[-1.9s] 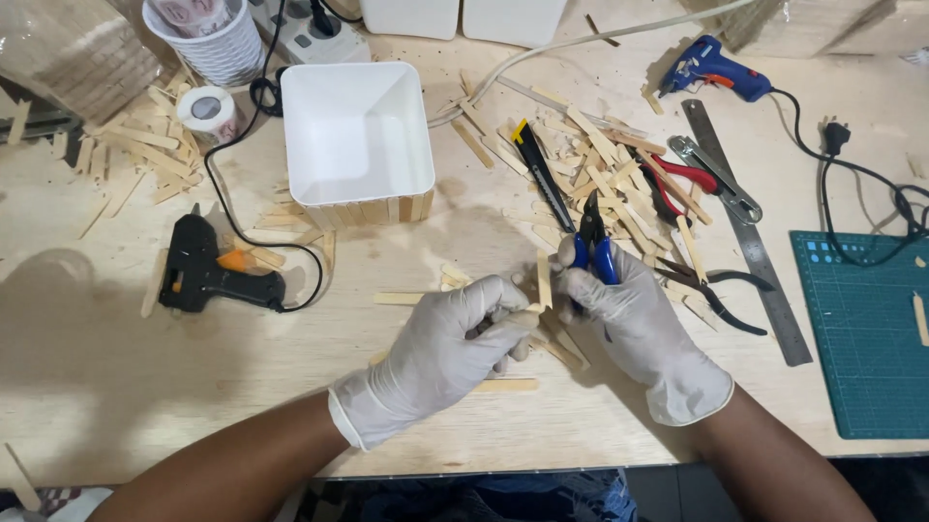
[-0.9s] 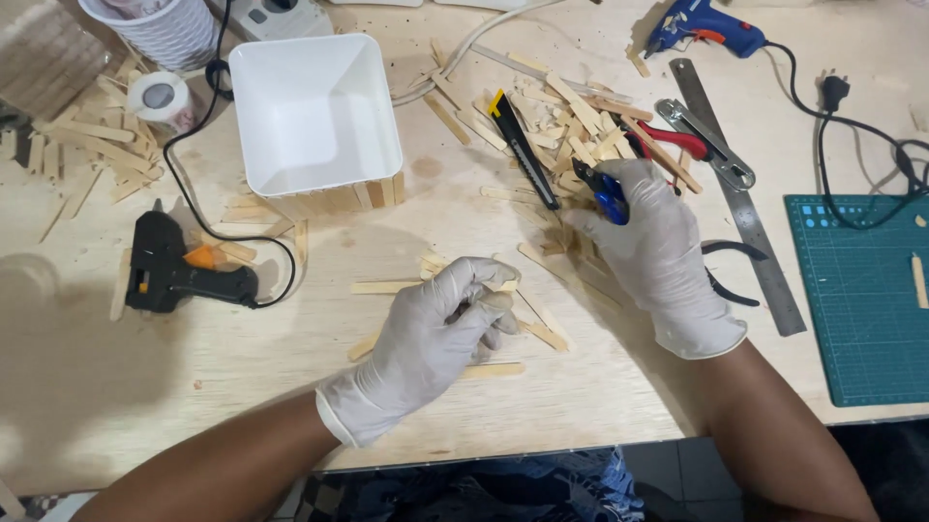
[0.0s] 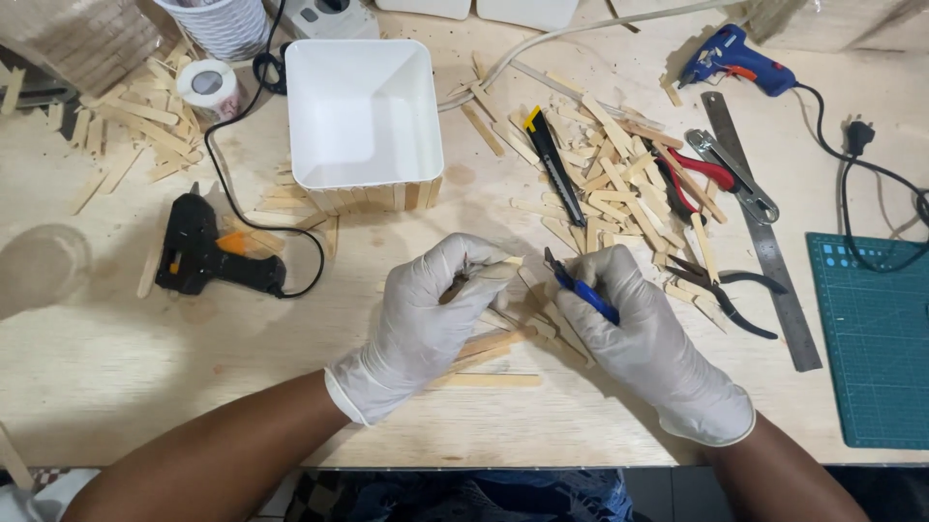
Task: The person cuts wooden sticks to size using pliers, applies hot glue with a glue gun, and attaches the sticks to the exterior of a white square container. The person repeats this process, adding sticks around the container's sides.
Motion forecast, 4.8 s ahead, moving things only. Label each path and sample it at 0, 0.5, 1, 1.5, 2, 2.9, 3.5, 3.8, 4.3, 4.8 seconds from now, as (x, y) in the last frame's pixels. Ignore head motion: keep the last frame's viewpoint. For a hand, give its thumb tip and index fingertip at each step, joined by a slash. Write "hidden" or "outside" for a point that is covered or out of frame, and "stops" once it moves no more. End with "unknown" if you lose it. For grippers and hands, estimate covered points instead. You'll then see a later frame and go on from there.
blue-handled cutting pliers: (582, 291) (570, 295) (569, 296) (567, 297) (567, 300) (585, 252) (596, 260) (601, 264) (610, 272) (610, 272)
flat wooden craft stick: (505, 264) (506, 265) (506, 264) (507, 265) (508, 269) (484, 249) (471, 244) (479, 244) (524, 293) (566, 289)
left hand: (511, 267)/(511, 262) (515, 266)/(515, 267) (515, 269)/(521, 266) (517, 272)/(523, 272) (518, 274)/(521, 272) (484, 261)/(493, 257) (476, 232)/(496, 253) (485, 237)/(505, 251) (532, 281)/(555, 260) (531, 326)/(535, 304)
right hand: (554, 295)/(578, 291) (556, 305)/(570, 299) (553, 308)/(567, 300) (546, 310)/(560, 302) (538, 311)/(555, 293) (565, 268)/(598, 244) (690, 236)/(556, 231) (659, 237)/(554, 244) (505, 326)/(517, 303) (556, 319)/(565, 301)

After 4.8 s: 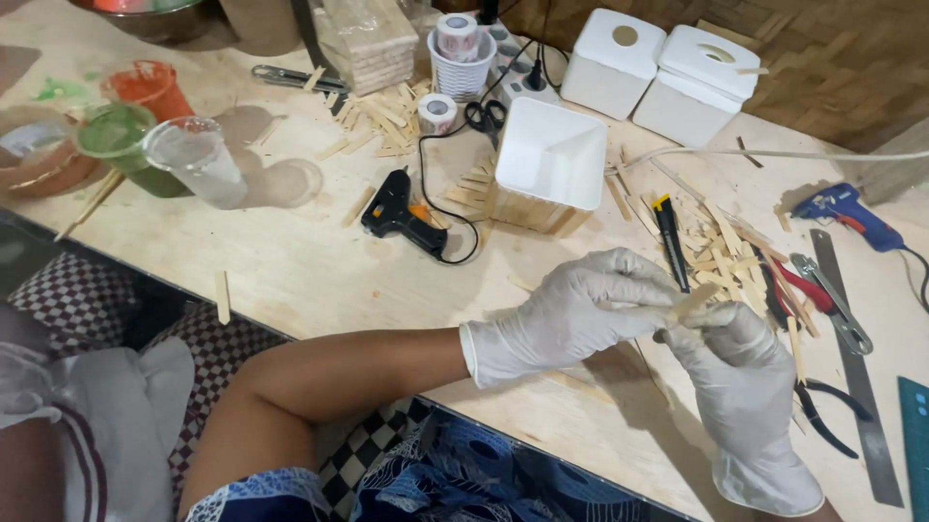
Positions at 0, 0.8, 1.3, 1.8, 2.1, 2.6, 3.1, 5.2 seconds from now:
flat wooden craft stick: (691, 303) (378, 255) (385, 220) (383, 189) (384, 192) (390, 195) (387, 197) hidden
black hot glue gun: (398, 213) (396, 208) (470, 120) (505, 142) (465, 175) (465, 179) (464, 181) (430, 240)
left hand: (661, 315)/(669, 300) (380, 289)/(385, 273) (391, 255)/(389, 241) (387, 223)/(380, 208) (389, 229)/(380, 212) stops
right hand: (667, 334)/(680, 320) (438, 226)/(428, 219) (480, 155)/(475, 149) (498, 162)/(511, 181) (457, 195)/(483, 223) (451, 198)/(478, 224) (450, 201)/(476, 227) outside

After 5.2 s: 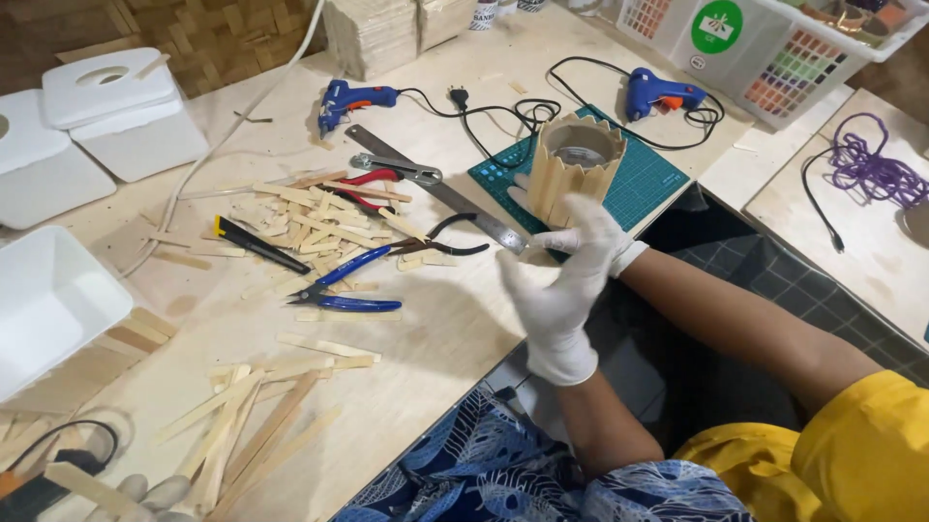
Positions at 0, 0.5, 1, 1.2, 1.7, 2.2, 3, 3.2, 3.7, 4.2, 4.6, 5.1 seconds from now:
flat wooden craft stick: hidden hidden (130, 493) (128, 486) outside outside outside outside outside (186, 380) (221, 254) (203, 295)
round holder covered in wooden sticks: (575, 171) (578, 164) (535, 193) (500, 239) (337, 287) outside outside outside outside stops
right hand: (480, 259)/(564, 199) (517, 175)/(658, 133) (519, 199)/(586, 127) (493, 211)/(515, 146) (373, 236)/(299, 226) outside outside outside outside (188, 439)/(191, 431) (220, 284)/(221, 283) (219, 332)/(209, 309)

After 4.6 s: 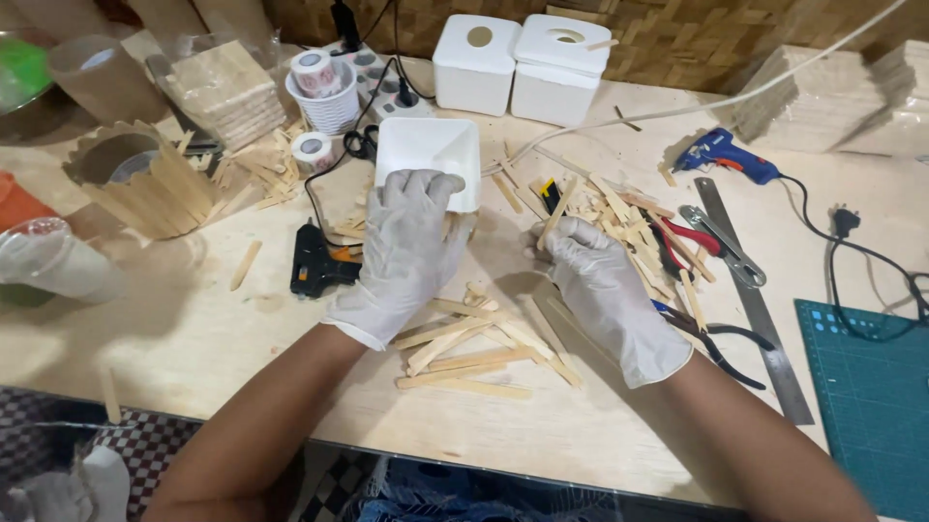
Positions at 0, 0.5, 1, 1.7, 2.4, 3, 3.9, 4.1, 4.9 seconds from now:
flat wooden craft stick: (556, 215) (521, 233) (524, 230) (506, 240) (501, 236) (497, 243) (493, 228) (497, 231) (505, 257)
white square open container: (427, 168) (430, 175) (428, 194) (474, 194) (494, 204) (505, 212) (494, 185) (500, 177) (511, 193)
left hand: (471, 223)/(458, 188) (465, 228)/(470, 198) (453, 229)/(465, 200) (475, 240)/(492, 220) (493, 253)/(512, 230) (471, 246)/(491, 244) (482, 235)/(497, 225) (487, 221)/(503, 216) (507, 246)/(508, 233)
right hand: (536, 234)/(536, 234) (509, 267)/(514, 244) (516, 263)/(528, 240) (513, 255)/(531, 236) (519, 250)/(527, 236) (515, 258)/(519, 247) (534, 229)/(535, 218) (526, 238)/(541, 220) (522, 254)/(545, 216)

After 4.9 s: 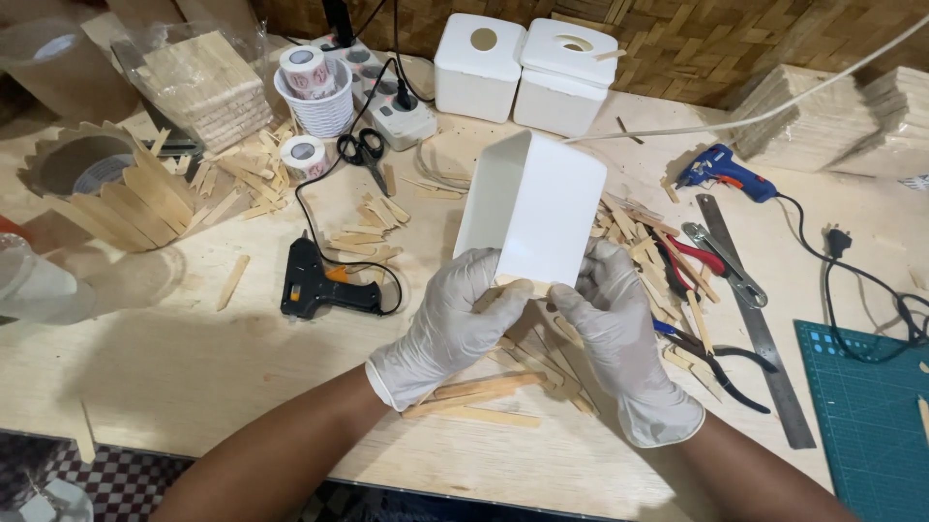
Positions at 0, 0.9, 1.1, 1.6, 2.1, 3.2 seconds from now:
left hand: (539, 279)/(538, 264) (536, 290)/(539, 283) (532, 285)/(539, 278) (526, 282)/(535, 270) (520, 278)/(530, 277) (536, 292)/(538, 266)
right hand: (547, 283)/(570, 242) (573, 266)/(583, 244) (564, 274)/(575, 242) (553, 287)/(570, 249) (543, 290)/(569, 249) (537, 293)/(568, 251)

